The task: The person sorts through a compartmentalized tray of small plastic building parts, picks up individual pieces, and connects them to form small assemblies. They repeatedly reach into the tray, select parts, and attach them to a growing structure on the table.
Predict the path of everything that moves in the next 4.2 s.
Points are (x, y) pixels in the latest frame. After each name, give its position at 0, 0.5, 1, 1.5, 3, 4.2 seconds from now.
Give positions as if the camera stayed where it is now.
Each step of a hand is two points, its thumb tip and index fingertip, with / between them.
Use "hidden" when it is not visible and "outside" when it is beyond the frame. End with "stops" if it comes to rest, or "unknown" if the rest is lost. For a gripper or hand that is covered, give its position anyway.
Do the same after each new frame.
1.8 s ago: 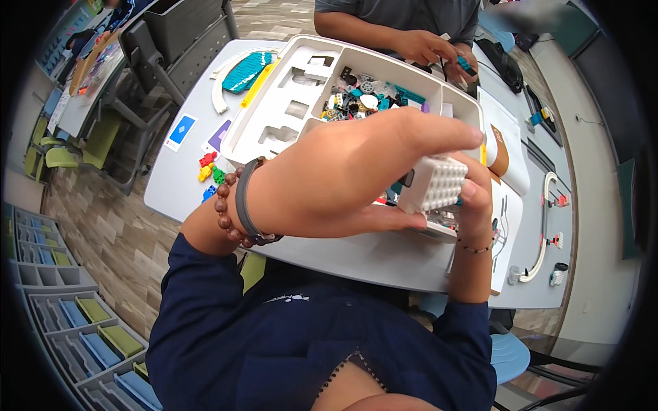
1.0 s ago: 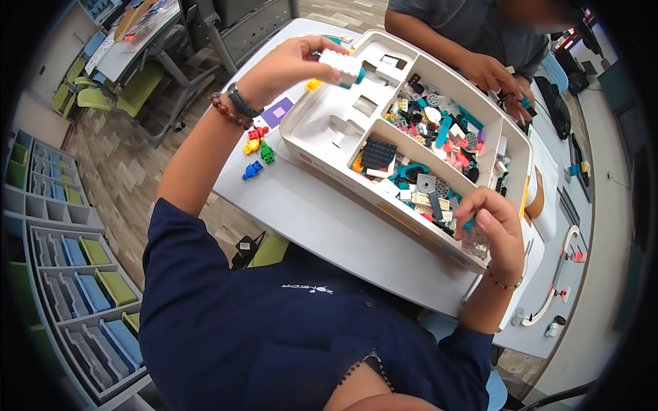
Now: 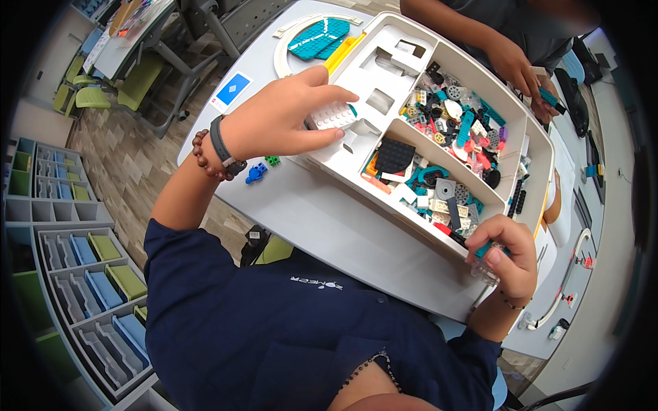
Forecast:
white studded motor block with teal end: (333, 115) (314, 126) (362, 126) (354, 132) stops
clear plastic gearbox with teal parts: (486, 266) (483, 266) (484, 266) (483, 268) (546, 209) (558, 223)
left hand: (332, 134)/(345, 99) (298, 137)/(349, 119) (364, 151)/(358, 115) (345, 149)/(368, 121) (527, 206)/(563, 194) (538, 239)/(579, 221)
right hand: (487, 255)/(472, 241) (484, 254)/(469, 240) (484, 251)/(470, 242) (482, 251)/(469, 242) (561, 210)/(557, 169) (562, 237)/(572, 202)

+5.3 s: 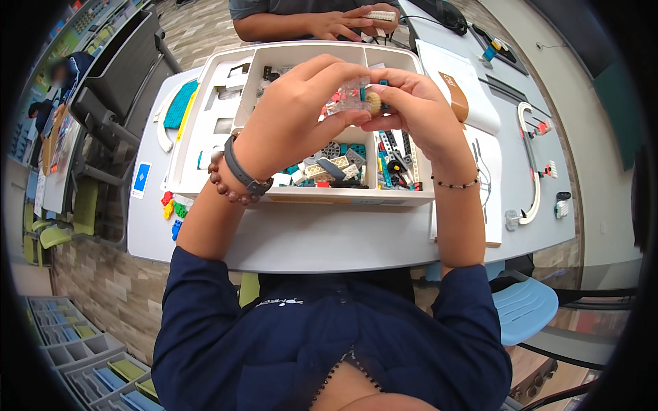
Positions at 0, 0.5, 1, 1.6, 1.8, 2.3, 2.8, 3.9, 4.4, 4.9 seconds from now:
clear plastic gearbox with teal parts: (357, 97) (353, 97) (351, 100) (369, 113) (367, 115) (357, 90) (366, 106) (363, 105) (326, 137) (278, 91)
left hand: (358, 112)/(366, 77) (358, 113)/(369, 79) (360, 116)/(369, 80) (363, 131)/(386, 93) (365, 133)/(383, 93) (363, 114)/(363, 67) (374, 140)/(357, 78) (368, 137)/(357, 84) (309, 161)/(332, 105) (291, 106)/(276, 73)
right hand: (373, 85)/(355, 84) (371, 91)/(359, 85) (408, 98)/(392, 90) (371, 112)/(368, 119) (374, 112)/(369, 125) (397, 117)/(385, 113) (396, 108)/(383, 87) (371, 131)/(376, 111) (418, 127)/(425, 119) (404, 110)/(401, 84)

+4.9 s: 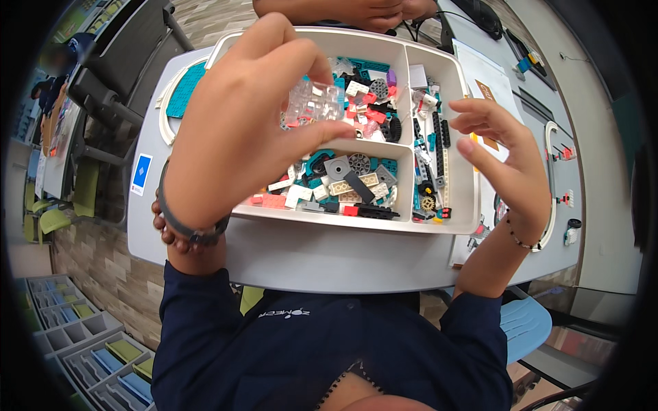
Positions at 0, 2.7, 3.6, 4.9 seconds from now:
small black connector: hidden hidden (526, 241) outside
right hand: (458, 144)/(457, 107) (538, 276)/(544, 272) (519, 245)/(521, 248) (509, 221)/(493, 243)

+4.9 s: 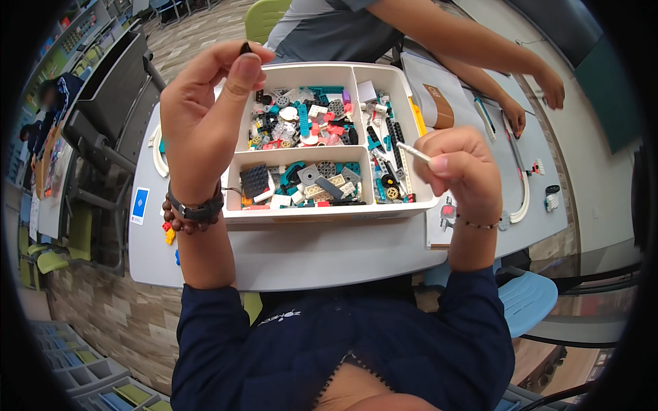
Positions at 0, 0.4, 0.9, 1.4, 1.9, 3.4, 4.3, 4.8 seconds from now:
thin white axle rod: (414, 152) (417, 126) (407, 155) hidden hidden hidden hidden hidden
left hand: (258, 60)/(268, 54) (388, 172)/(399, 149) (376, 154)/(383, 151) (392, 171)/(406, 144) (309, 100)/(304, 80) (335, 155)/(340, 133) (377, 215)/(375, 189) (374, 208)/(375, 185)
right hand: (435, 163)/(433, 188) (429, 141)/(422, 142) (433, 189)/(450, 167) (462, 182)/(476, 150) (403, 141)/(404, 136) (498, 217)/(515, 215) (511, 220)/(517, 216) (511, 225)/(517, 218)

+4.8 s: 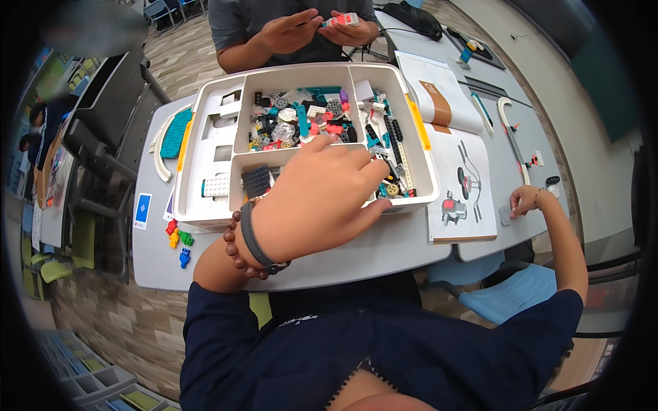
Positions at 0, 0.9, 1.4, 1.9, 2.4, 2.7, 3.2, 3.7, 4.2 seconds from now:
gray rounded studded plate: (505, 216) (505, 216) (508, 213) (515, 182) (368, 104) (353, 96) (352, 89) (286, 57) (346, 113)
long cream studded plate: hidden hidden hidden (511, 185) (376, 114) (361, 103) (365, 102) (356, 125) (322, 183)
left hand: (374, 203)/(375, 181) (370, 198)/(378, 178) (369, 200)/(381, 181) (381, 195)/(401, 166) (361, 120)/(358, 101) (362, 122)/(352, 89) (357, 117)/(350, 86) (286, 71)/(286, 64) (322, 114)/(334, 103)
right hand: (513, 218)/(518, 211) (512, 215)/(516, 210) (508, 228)/(506, 206) (519, 194)/(504, 174) (412, 113)/(377, 132) (381, 103)/(370, 123) (388, 97)/(373, 123) (367, 116)/(377, 123) (365, 133)/(354, 89)

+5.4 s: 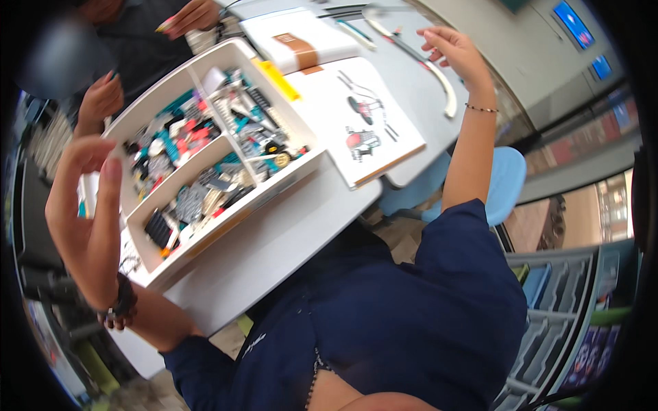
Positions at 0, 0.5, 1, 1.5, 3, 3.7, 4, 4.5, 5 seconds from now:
curved white and gray handlebar assembly: (411, 52) (415, 54) (415, 55) (413, 55) (405, 55) (409, 54) (414, 59) (430, 78) (417, 70)
left hand: (111, 159)/(107, 149) (123, 164)/(118, 151) (324, 188)/(324, 170) (434, 102)/(421, 101) (266, 143)/(263, 128) (408, 167)/(403, 156) (411, 169)/(406, 160) (391, 187)/(389, 178) (370, 202)/(374, 188)
right hand: (426, 36)/(420, 37) (440, 104)/(452, 112) (447, 99)/(442, 106) (437, 93)/(434, 99) (440, 96)/(438, 104) (447, 93)/(438, 96) (459, 99)/(451, 103) (461, 106)/(468, 111) (425, 65)/(441, 57)

